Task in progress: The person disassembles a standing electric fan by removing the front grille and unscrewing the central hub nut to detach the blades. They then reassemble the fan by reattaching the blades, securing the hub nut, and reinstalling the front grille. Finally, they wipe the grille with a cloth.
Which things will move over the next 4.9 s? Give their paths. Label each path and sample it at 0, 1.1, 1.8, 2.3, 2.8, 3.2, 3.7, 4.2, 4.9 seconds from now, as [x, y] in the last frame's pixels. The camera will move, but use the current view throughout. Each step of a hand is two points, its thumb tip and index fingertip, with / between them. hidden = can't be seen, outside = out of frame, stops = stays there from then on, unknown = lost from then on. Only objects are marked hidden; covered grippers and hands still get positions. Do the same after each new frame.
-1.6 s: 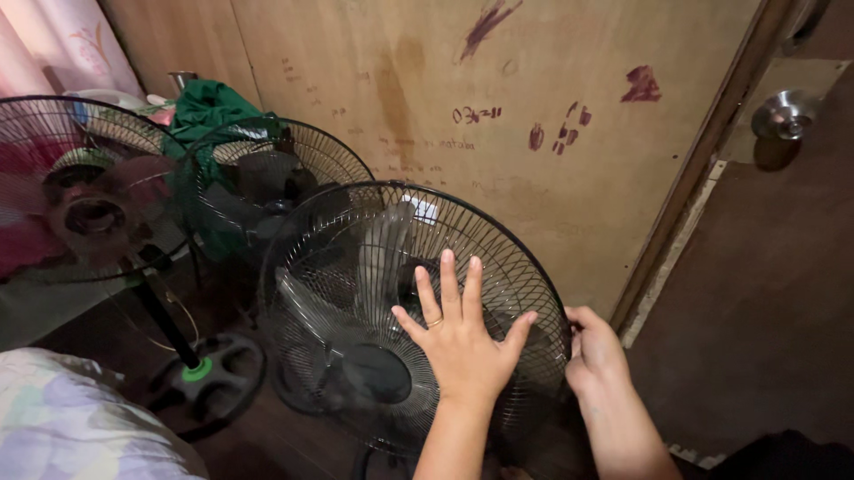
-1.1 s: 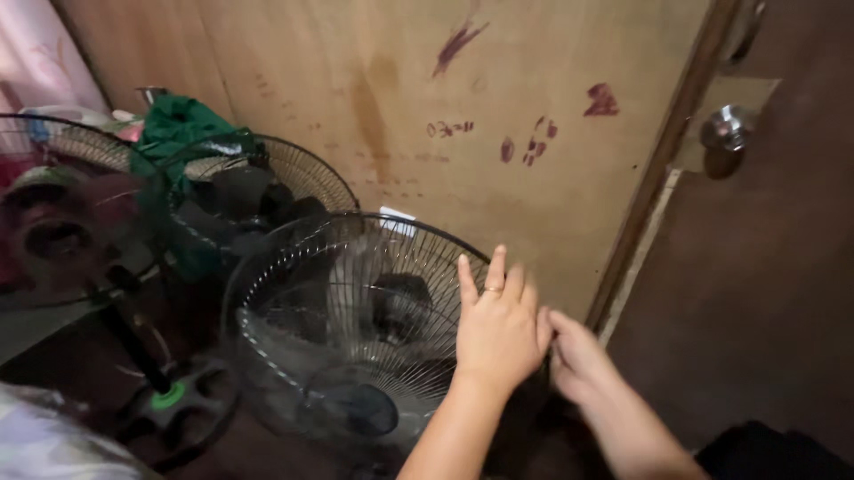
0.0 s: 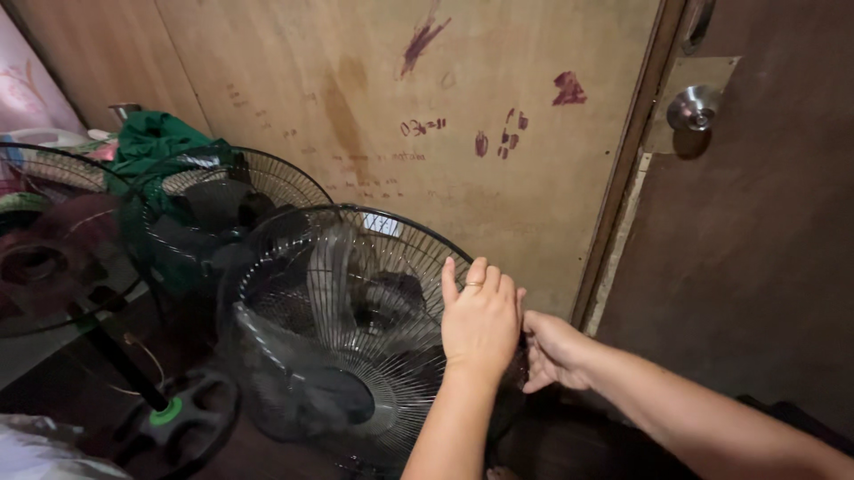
black wire front fan grille: [358, 357] [360, 354] [374, 373] [397, 372] [392, 372] [390, 381] [433, 375] [434, 361] [425, 359]
black standing fan with translucent blades: [379, 324] [380, 313] [371, 336] [371, 345] [359, 358] [358, 370] [383, 364] [389, 349] [389, 340]
left hand: [520, 290]/[501, 290] [503, 277]/[483, 265] [483, 289]/[464, 268] [210, 434]/[214, 423] [219, 416]/[238, 415] [226, 408]/[237, 420] [284, 454]/[275, 440] [294, 432]/[293, 430] [295, 423]/[297, 428]
right hand: [525, 315]/[511, 338] [513, 304]/[506, 302] [493, 323]/[510, 279] [343, 321]/[348, 266] [254, 334]/[259, 292] [265, 340]/[265, 297] [231, 472]/[241, 454] [264, 412]/[270, 400] [269, 414]/[278, 394]

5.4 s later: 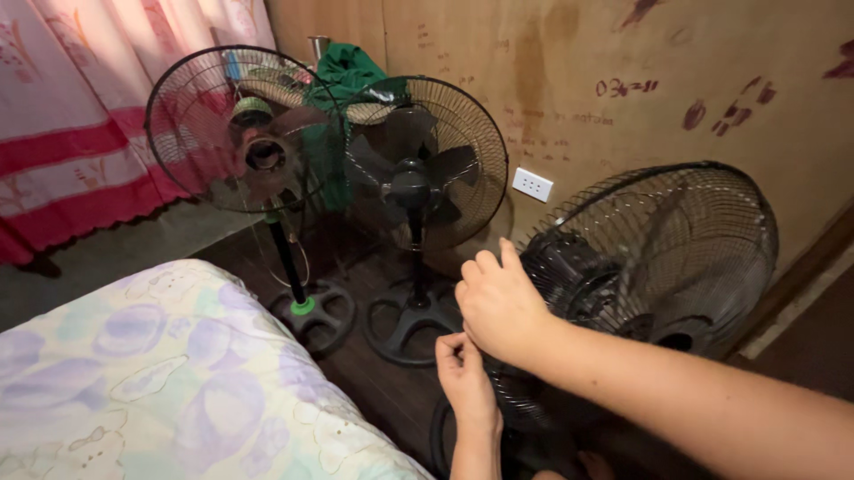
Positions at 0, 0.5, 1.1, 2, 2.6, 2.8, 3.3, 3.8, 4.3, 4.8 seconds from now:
black wire front fan grille: [647, 312] [646, 317] [635, 312] [596, 268] [593, 259] [598, 260] [567, 267] [546, 281] [518, 300] [532, 299]
black standing fan with translucent blades: [594, 293] [591, 293] [589, 291] [565, 252] [562, 248] [561, 249] [547, 248] [555, 257] [527, 274] [537, 278]
left hand: [471, 333]/[473, 339] [471, 337]/[470, 339] [457, 334]/[459, 337] [461, 373]/[475, 367] [475, 365]/[487, 370] [481, 367]/[489, 372] [474, 393]/[474, 389] [435, 337]/[397, 330] [432, 353]/[412, 354] [433, 351]/[418, 338]
right hand: [469, 313]/[475, 295] [471, 311]/[477, 294] [471, 327]/[481, 289] [560, 245]/[604, 173] [564, 246]/[613, 178] [571, 246]/[623, 186] [546, 257]/[594, 194] [686, 348]/[694, 347] [607, 384]/[593, 376] [599, 406]/[594, 377]

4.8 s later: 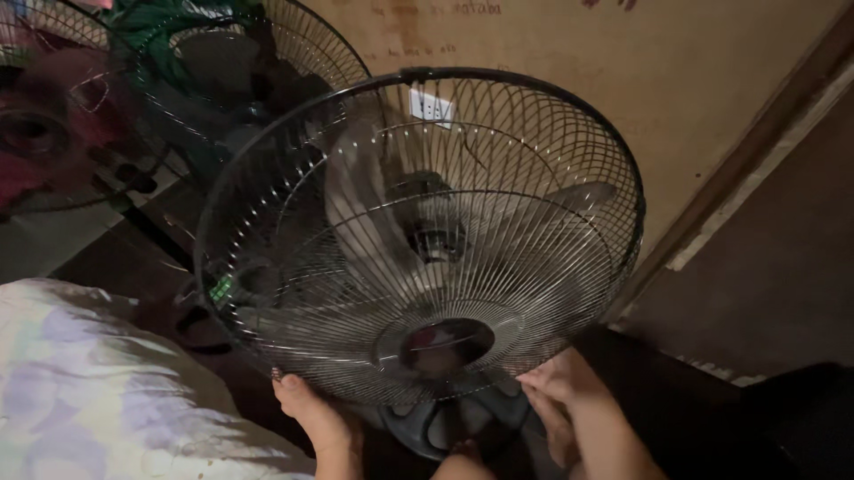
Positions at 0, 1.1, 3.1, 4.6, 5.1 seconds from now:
black wire front fan grille: [430, 267] [416, 248] [408, 253] [396, 253] [405, 255]
black standing fan with translucent blades: [432, 240] [428, 207] [413, 208] [412, 218] [422, 221]
left hand: [287, 380]/[286, 354] [281, 353]/[286, 357] [299, 289]/[242, 277] [608, 156]/[578, 126] [627, 173]/[587, 127]
right hand: [525, 367]/[521, 333] [538, 337]/[525, 334] [598, 304]/[587, 295] [612, 180]/[598, 179] [617, 189]/[608, 196]

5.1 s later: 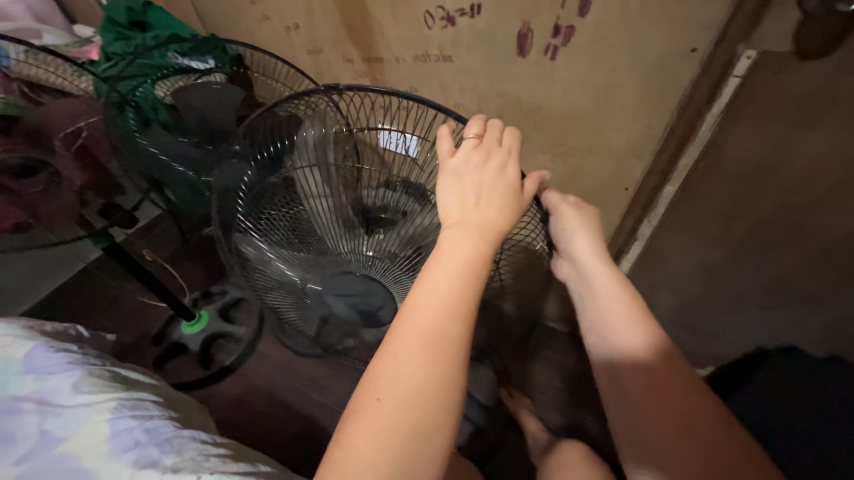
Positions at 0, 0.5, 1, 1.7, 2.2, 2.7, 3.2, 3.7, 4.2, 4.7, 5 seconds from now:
black wire front fan grille: [374, 256] [380, 251] [377, 253] [416, 283] [434, 293] [408, 322] [411, 313] [406, 319] [399, 326] [412, 302] [418, 289]
black standing fan with translucent blades: [387, 227] [389, 220] [391, 226] [401, 244] [414, 243] [410, 269] [407, 263] [400, 267] [389, 273] [409, 257] [409, 245]
left hand: [542, 180]/[509, 145] [542, 172]/[511, 137] [545, 172]/[515, 139] [224, 280]/[260, 275] [204, 305]/[231, 298] [223, 375]/[238, 370] [228, 361]/[242, 355] [223, 370]/[234, 354] [216, 360]/[230, 355] [167, 358]/[190, 344] [177, 308]/[202, 320]
right hand: [548, 197]/[542, 203] [539, 192]/[526, 193] [550, 195]/[544, 198] [565, 281]/[585, 261] [579, 261]/[620, 255] [589, 250]/[589, 241] [573, 282]/[549, 290] [560, 306]/[528, 306] [592, 282]/[565, 279] [608, 267]/[586, 283] [620, 271]/[610, 310]

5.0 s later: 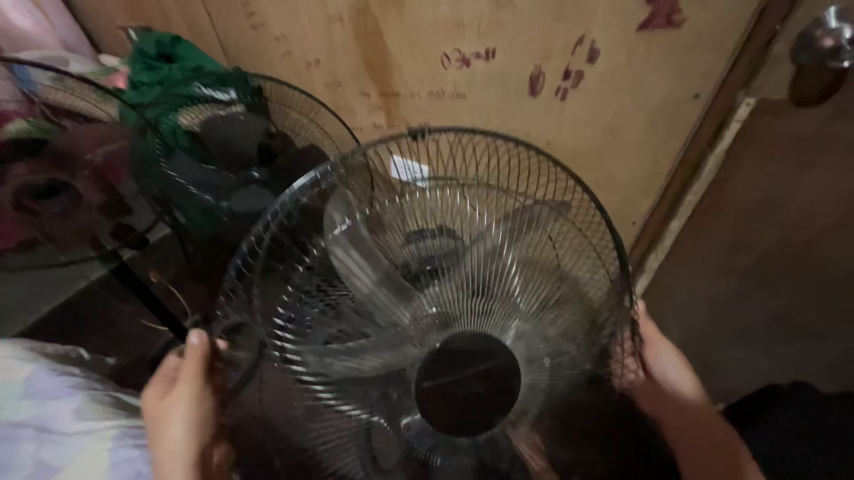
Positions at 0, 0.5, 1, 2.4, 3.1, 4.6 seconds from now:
black wire front fan grille: [440, 323] [445, 342] [425, 328] [430, 335] [420, 341] [422, 330]
black standing fan with translucent blades: [432, 277] [430, 290] [416, 277] [434, 298] [425, 309] [433, 296]
left hand: [196, 335]/[220, 349] [225, 350]/[247, 347] [213, 339]/[251, 327] [223, 326]/[249, 320] [221, 308]/[244, 310] [614, 361]/[610, 349]
right hand: [642, 310]/[633, 349] [633, 320]/[602, 344] [625, 257]/[602, 253] [618, 287]/[617, 327] [618, 332]/[656, 343] [598, 362]/[593, 398]

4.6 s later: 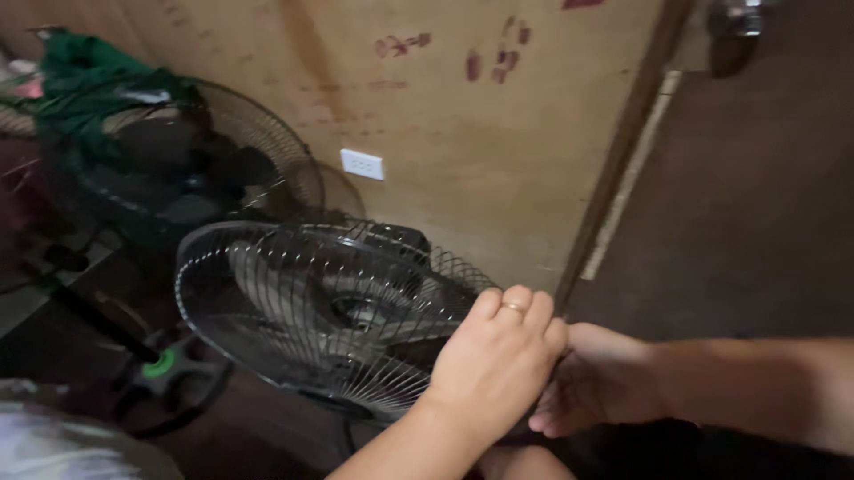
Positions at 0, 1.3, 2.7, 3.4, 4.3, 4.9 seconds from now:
black wire front fan grille: [354, 344] [355, 345] [351, 321] [351, 333] [350, 332] [357, 336]
black standing fan with translucent blades: [363, 307] [366, 295] [361, 283] [368, 294] stops
left hand: [543, 354]/[539, 342] [521, 280]/[501, 273] [500, 243]/[494, 240] stops
right hand: [538, 351]/[535, 389] [526, 307]/[523, 305] [518, 266]/[519, 275] [507, 247]/[511, 255] [501, 263]/[491, 263] [503, 265]/[493, 270]

